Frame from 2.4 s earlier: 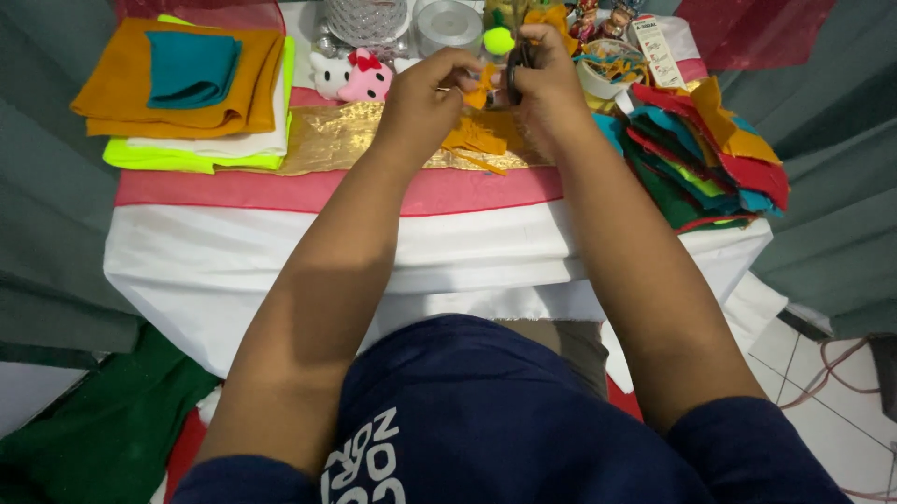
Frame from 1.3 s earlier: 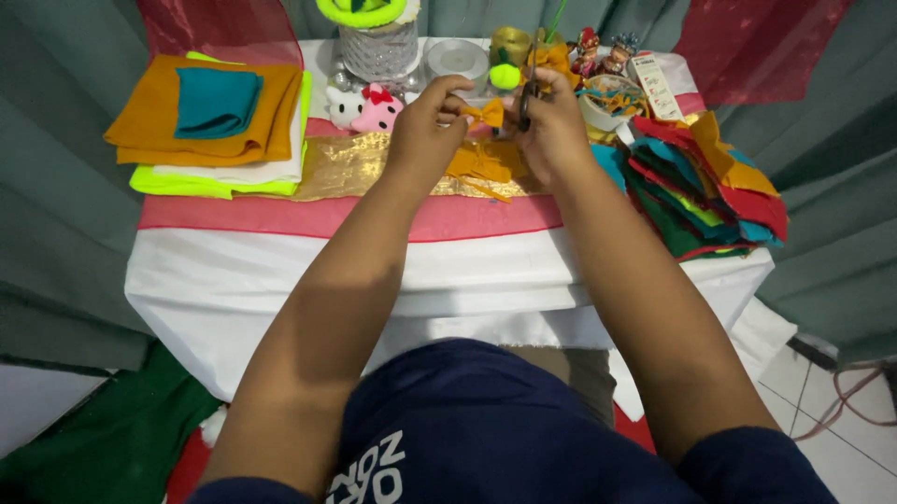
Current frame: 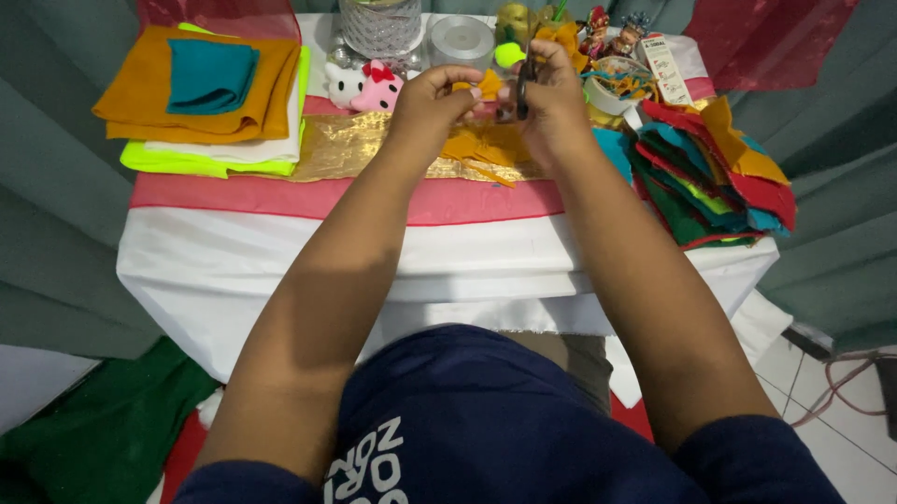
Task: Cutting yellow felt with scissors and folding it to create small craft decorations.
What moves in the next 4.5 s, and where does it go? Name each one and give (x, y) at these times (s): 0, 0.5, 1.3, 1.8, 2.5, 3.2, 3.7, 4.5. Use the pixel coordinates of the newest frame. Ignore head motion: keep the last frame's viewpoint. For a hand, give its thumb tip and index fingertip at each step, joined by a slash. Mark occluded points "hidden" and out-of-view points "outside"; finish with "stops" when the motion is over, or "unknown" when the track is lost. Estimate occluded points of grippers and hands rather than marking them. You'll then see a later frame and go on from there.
black-handled scissors: (526, 73) (519, 67) (531, 66) (535, 70) (527, 65) (530, 63) (533, 58) (484, 131)
small yellow felt bow: (479, 85) (471, 92) (489, 94) (498, 89) (488, 101) (486, 95) (471, 76) (444, 75)
left hand: (476, 95)/(482, 77) (458, 101)/(476, 78) (476, 104)/(479, 67) (467, 85)/(473, 58) (474, 89)/(476, 57) (463, 108)/(482, 80) (464, 85)/(462, 67) (432, 76)/(431, 42)
right hand: (508, 89)/(530, 47) (509, 89)/(525, 41) (513, 83)/(534, 46) (519, 86)/(540, 51) (504, 88)/(531, 43) (521, 85)/(535, 38) (499, 74)/(540, 33) (494, 140)/(477, 117)

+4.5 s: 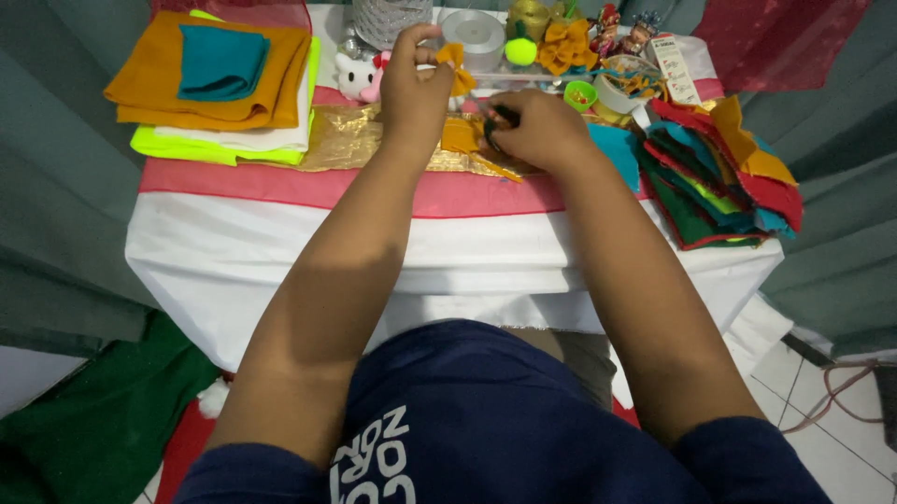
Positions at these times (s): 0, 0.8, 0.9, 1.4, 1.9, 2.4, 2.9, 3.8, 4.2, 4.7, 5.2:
small yellow felt bow: (454, 69) (479, 73) (481, 75) (563, 29) hidden hidden hidden (564, 49) (525, 39) (484, 92) (492, 99)
small teal felt pouch: (615, 153) (615, 153) (615, 153) (615, 153) (615, 153) (615, 153) (619, 135) (477, 50) (472, 46) (494, 56) (491, 65)
left hand: (442, 69)/(443, 35) (461, 82)/(463, 52) (463, 85)/(464, 55) (455, 84)/(466, 69) (450, 92)/(462, 83) (463, 93)/(474, 88) (464, 93)/(480, 91) (447, 30)/(461, 24) (438, 38)/(451, 29) (459, 48)/(471, 36) (493, 80)/(480, 50)
right hand: (502, 135)/(486, 112) (503, 81)/(501, 87) (505, 78)/(508, 80) (583, 24)/(583, 36) (580, 31)/(593, 27) (566, 168)/(586, 154) (599, 176)/(606, 176) (583, 36)/(580, 36) (538, 37)/(542, 37) (498, 87)/(509, 86) (504, 88)/(509, 85)

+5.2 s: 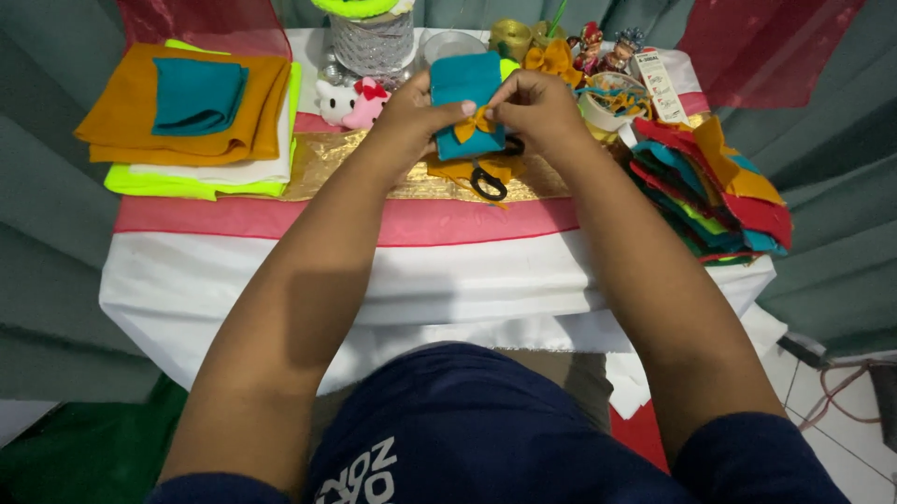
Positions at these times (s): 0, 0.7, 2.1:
small yellow felt bow: (475, 122) (482, 128) (478, 176)
small teal felt pouch: (467, 105) (476, 120) (443, 110)
left hand: (475, 105)/(461, 73) (464, 95)/(469, 77) (435, 86)/(441, 65)
right hand: (487, 110)/(493, 107) (503, 93)/(501, 79) (488, 147)/(489, 151)

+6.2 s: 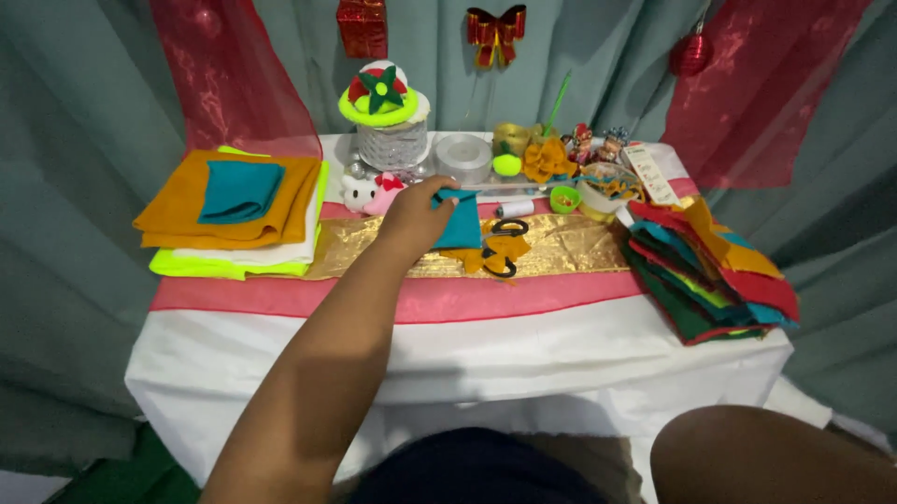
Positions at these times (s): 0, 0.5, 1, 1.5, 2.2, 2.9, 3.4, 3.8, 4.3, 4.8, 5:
small yellow felt bow: (505, 251) (505, 251) (505, 251) (505, 251) (505, 251) (478, 262) (480, 208) (475, 222) (473, 221) (465, 191) (474, 197)
small teal felt pouch: (455, 220) (455, 221) (457, 199) (468, 199) (469, 194) (453, 188) (458, 206) (463, 210) (465, 207) (452, 177) (459, 180)
left hand: (451, 197)/(459, 187) (450, 198)/(457, 183) (450, 187)/(450, 158) (453, 167)/(458, 169) (467, 197)/(463, 167) (439, 178)/(440, 173) (449, 192)/(451, 192) (455, 195)/(452, 210) (470, 216)/(461, 198) (459, 190)/(442, 171) (469, 196)/(456, 184)

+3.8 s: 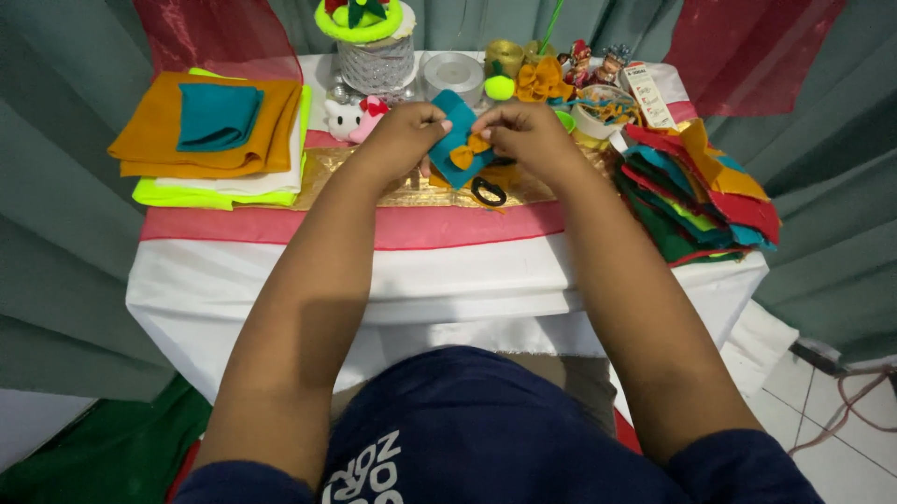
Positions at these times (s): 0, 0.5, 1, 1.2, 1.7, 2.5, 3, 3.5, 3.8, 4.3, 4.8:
small yellow felt bow: (469, 150) (467, 148) (459, 116) (469, 122) (471, 119) (464, 128) (447, 109) (461, 116) (463, 114) (450, 107) (452, 111)
small teal felt pouch: (457, 137) (459, 135) (445, 102) (452, 105) (452, 105) (448, 114) (430, 103) (441, 107) stops
left hand: (449, 121)/(445, 137) (464, 144)/(455, 125) (452, 116)/(435, 95) (463, 123)/(449, 110) (452, 111)/(449, 104) (462, 110)/(460, 118) (444, 95)/(436, 104) (457, 101)/(448, 109) (460, 102)/(447, 109) (452, 110)/(431, 110) (451, 113)/(435, 116)
right hand: (484, 130)/(472, 127) (479, 133)/(479, 115) (470, 127)/(469, 130) (465, 123)/(473, 134) (473, 120)/(484, 137) (470, 128)/(477, 135) (482, 118)/(483, 119) (471, 119)/(478, 125) (471, 119)/(479, 126) (476, 124)/(481, 108) (478, 133)/(477, 101)

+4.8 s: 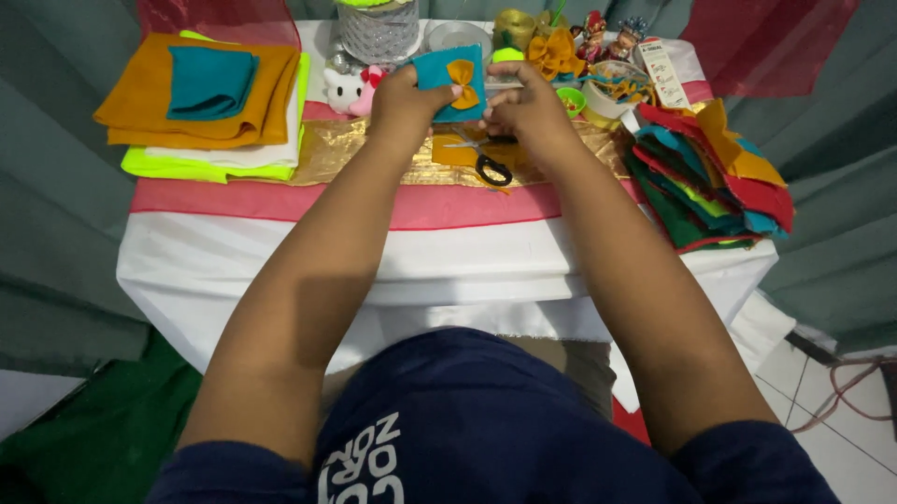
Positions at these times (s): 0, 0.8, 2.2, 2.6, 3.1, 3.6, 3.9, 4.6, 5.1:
small yellow felt bow: (461, 84) (473, 88) (487, 94) (484, 92) (480, 96) (474, 102) (474, 102) (451, 88) (413, 63)
small teal felt pouch: (448, 83) (459, 85) (466, 89) (464, 93) (459, 96) (459, 98) (458, 98) (436, 79) (385, 41)
left hand: (459, 87)/(443, 90) (468, 94)/(437, 104) (470, 84)/(436, 106) (467, 84)/(458, 81) (464, 81)/(447, 39) (477, 89)/(472, 59) (473, 89)/(470, 54) (451, 76)/(442, 40) (408, 46)/(403, 10)
right hand: (487, 109)/(487, 75) (491, 85)/(501, 75) (495, 84)/(498, 90) (491, 84)/(495, 89) (487, 87)/(490, 93) (476, 89)/(486, 100) (479, 92)/(485, 99) (518, 81)/(516, 77) (472, 137)/(468, 139)

